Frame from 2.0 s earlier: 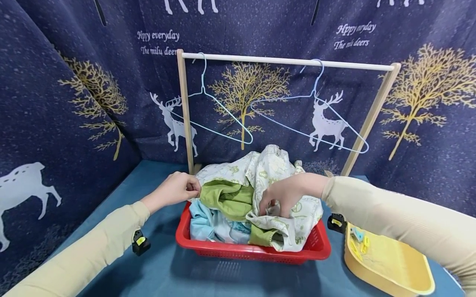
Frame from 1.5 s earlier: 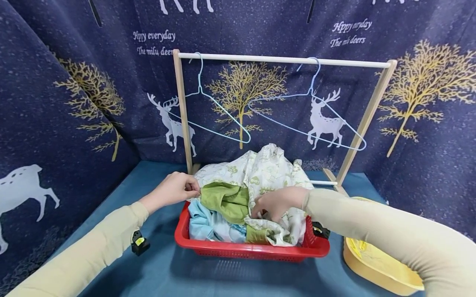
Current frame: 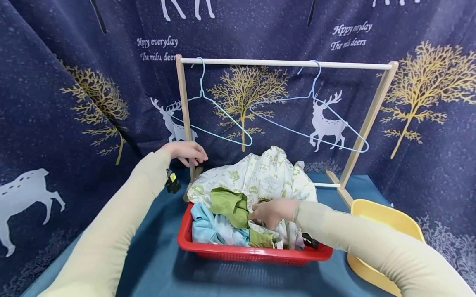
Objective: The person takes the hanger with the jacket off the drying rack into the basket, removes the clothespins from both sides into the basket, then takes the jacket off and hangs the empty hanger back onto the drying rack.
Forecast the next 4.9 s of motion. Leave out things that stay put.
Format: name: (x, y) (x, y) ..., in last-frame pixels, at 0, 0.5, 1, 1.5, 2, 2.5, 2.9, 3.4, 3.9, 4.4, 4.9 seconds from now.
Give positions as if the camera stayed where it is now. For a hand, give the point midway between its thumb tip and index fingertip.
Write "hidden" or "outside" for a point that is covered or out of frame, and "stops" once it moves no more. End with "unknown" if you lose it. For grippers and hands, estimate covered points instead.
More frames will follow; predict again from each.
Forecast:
left hand: (205, 159) (212, 172) (210, 173) (211, 165) (214, 161) (218, 168) (222, 176) (221, 197) (220, 223) (220, 236) (232, 236)
right hand: (258, 223) (267, 223) (269, 222) (269, 220) (268, 220) (267, 223) (266, 224) (265, 226) (264, 228) (268, 228) (270, 217)

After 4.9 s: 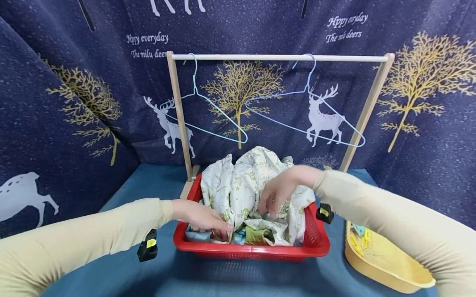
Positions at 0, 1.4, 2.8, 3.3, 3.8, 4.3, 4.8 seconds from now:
white jacket with green print and green lining: (254, 194) (254, 197) (251, 197) (249, 199) stops
left hand: (227, 235) (230, 243) (235, 242) (232, 230) (235, 157) (231, 159) (240, 167)
right hand: (266, 215) (251, 166) (253, 217) (258, 221) stops

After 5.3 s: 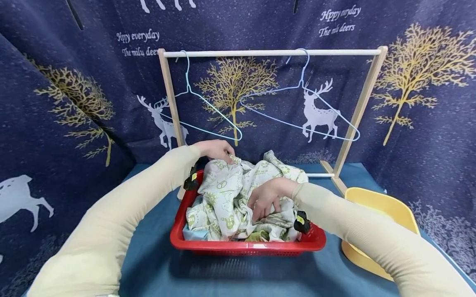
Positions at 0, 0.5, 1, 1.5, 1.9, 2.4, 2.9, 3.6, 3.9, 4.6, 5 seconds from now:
white jacket with green print and green lining: (244, 199) (244, 203) (247, 203) (247, 203) (256, 203) stops
left hand: (232, 163) (228, 185) (226, 213) (228, 218) stops
right hand: (256, 216) (255, 216) (255, 217) (251, 212) (252, 166) (259, 152) (261, 161) (271, 162) (266, 154) (260, 159) (256, 185)

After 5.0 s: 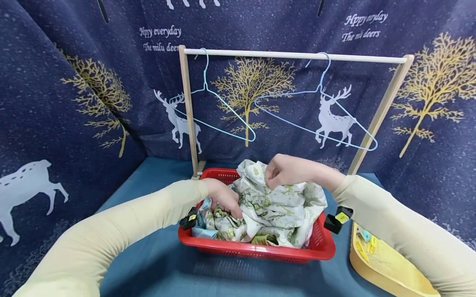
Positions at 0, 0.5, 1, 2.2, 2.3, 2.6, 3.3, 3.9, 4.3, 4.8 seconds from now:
white jacket with green print and green lining: (265, 207) (265, 209) (262, 209) (259, 203) (259, 203) (257, 203) (258, 203) (257, 201) (257, 203) (253, 204)
left hand: (239, 219) (238, 219) (238, 219) (265, 164) (269, 160) (276, 156) (261, 162) (253, 163) (240, 167) (222, 175)
right hand: (269, 188) (267, 208) (261, 211) (260, 238) stops

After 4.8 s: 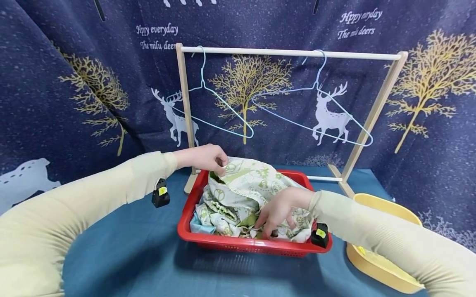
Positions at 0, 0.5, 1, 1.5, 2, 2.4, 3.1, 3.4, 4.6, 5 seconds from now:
white jacket with green print and green lining: (251, 200) (250, 204) (252, 206) (257, 206) (256, 206) (255, 208) (254, 210) (253, 211) stops
left hand: (220, 172) (204, 190) (208, 203) (213, 204) (216, 207) (233, 197) (238, 204) (233, 207) (250, 210) (252, 209)
right hand: (260, 235) (258, 236) (257, 233) (260, 192) (259, 181) (261, 188) (264, 190) (258, 191) (257, 197) (257, 197)

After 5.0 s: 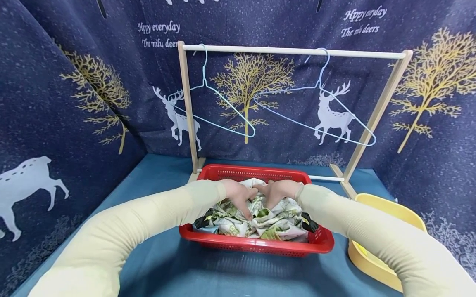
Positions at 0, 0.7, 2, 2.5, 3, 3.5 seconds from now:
left hand: (253, 209) (252, 210) (246, 189) (248, 204) (248, 210) (249, 212)
right hand: (259, 196) (259, 197) (265, 190) (263, 206) (263, 211) (262, 212)

